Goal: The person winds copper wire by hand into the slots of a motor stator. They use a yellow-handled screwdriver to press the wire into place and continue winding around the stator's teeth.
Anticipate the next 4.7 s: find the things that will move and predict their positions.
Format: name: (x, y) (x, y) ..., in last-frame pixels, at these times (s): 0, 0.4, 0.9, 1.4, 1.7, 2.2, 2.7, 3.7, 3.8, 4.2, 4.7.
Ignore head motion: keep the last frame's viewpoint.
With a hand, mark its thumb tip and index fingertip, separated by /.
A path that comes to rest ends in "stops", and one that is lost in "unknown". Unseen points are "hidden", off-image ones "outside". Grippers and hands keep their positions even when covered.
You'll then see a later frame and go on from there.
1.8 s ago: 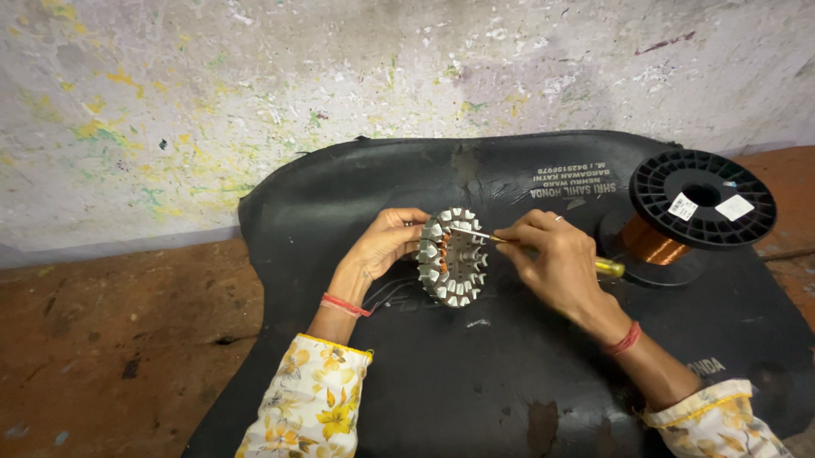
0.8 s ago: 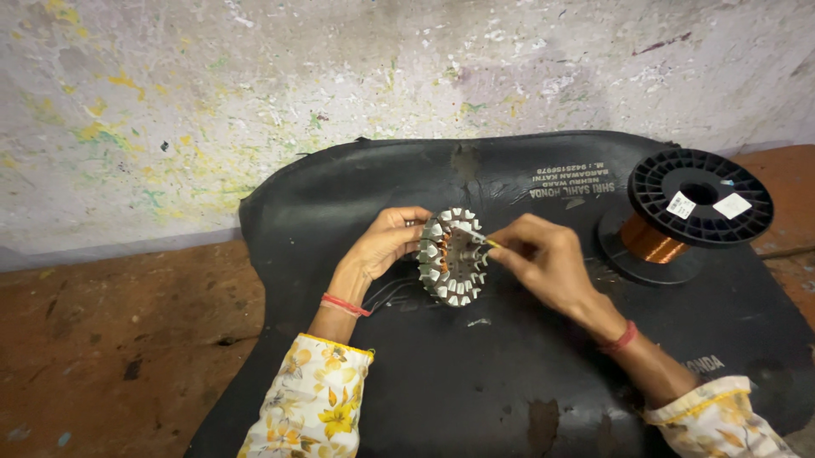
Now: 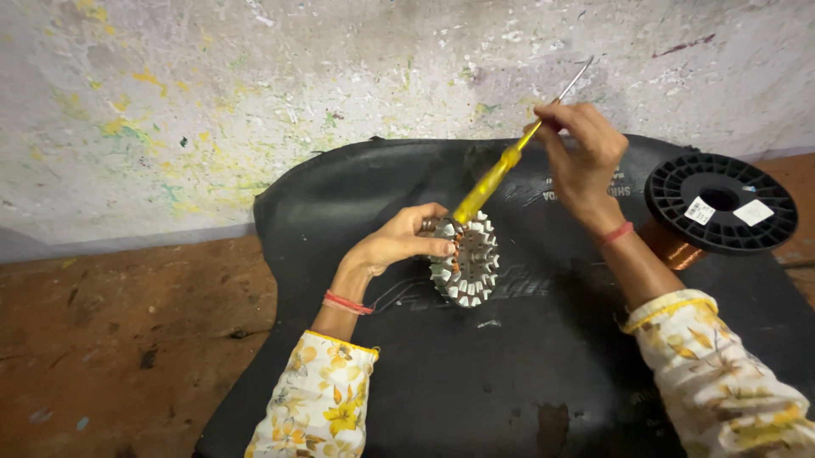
yellow-handled screwdriver: (518, 148) (560, 118) (526, 142) (514, 147) (509, 149) (510, 150) (508, 153) (510, 149) (514, 148) (535, 139) (527, 143)
left hand: (451, 251)/(458, 229) (448, 250)/(453, 227) (449, 251)/(455, 226) (451, 249)/(459, 224) (451, 247)/(460, 223) (451, 247)/(460, 222) (450, 247)/(459, 223) (440, 225)/(450, 222) stops
right hand: (540, 121)/(542, 107) (523, 142)/(516, 150) (501, 167)/(491, 176) (494, 169)/(486, 182) (490, 170)/(483, 181) (492, 170)/(484, 184) (493, 170)/(485, 185) (494, 173)/(485, 184) (497, 172)/(488, 182) (514, 162)/(503, 170) (505, 168)/(492, 174)

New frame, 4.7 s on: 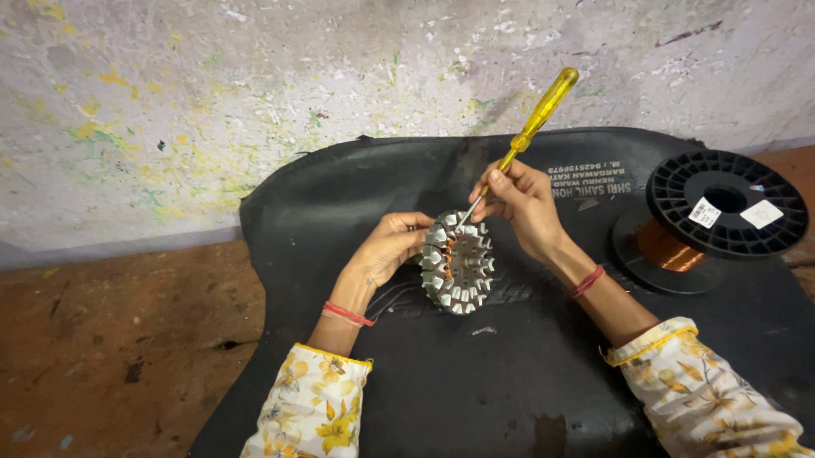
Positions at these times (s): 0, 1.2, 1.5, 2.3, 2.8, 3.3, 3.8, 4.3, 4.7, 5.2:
yellow-handled screwdriver: (517, 146) (543, 143) (526, 192) (544, 227) (562, 260) stops
right hand: (496, 172)/(484, 178) (538, 178)/(536, 187) (532, 204)/(542, 197) (465, 236)/(464, 228) stops

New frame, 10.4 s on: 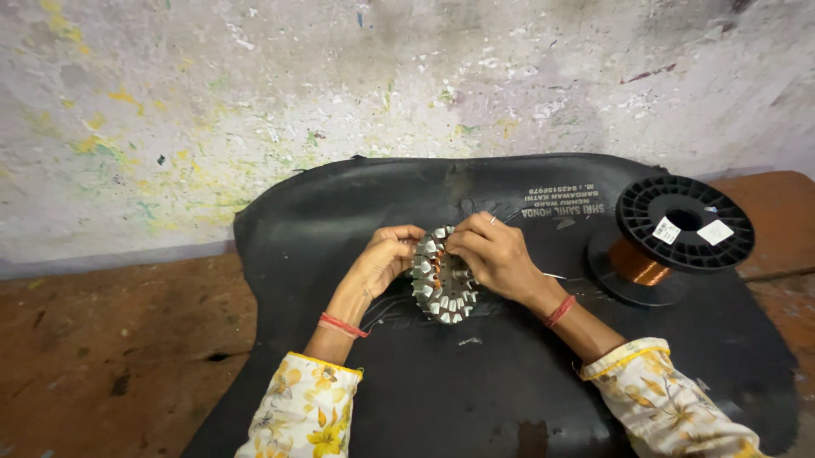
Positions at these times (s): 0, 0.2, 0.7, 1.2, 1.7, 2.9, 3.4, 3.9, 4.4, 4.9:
left hand: (415, 251)/(428, 241) (417, 250)/(431, 241) (415, 251)/(428, 238) (451, 225)/(454, 206) (497, 255)/(497, 252) (480, 210)/(483, 222) (451, 187)/(459, 198) (428, 218)/(429, 218) (423, 228)/(425, 231) (420, 217)/(421, 227)
right hand: (456, 249)/(453, 245) (462, 244)/(461, 239) (485, 282)/(480, 265) (512, 241)/(510, 237) (624, 259)/(613, 189) (647, 177)/(659, 173) (446, 250)/(440, 250) (468, 247)/(464, 261) (456, 269)/(454, 271) (481, 235)/(490, 226)

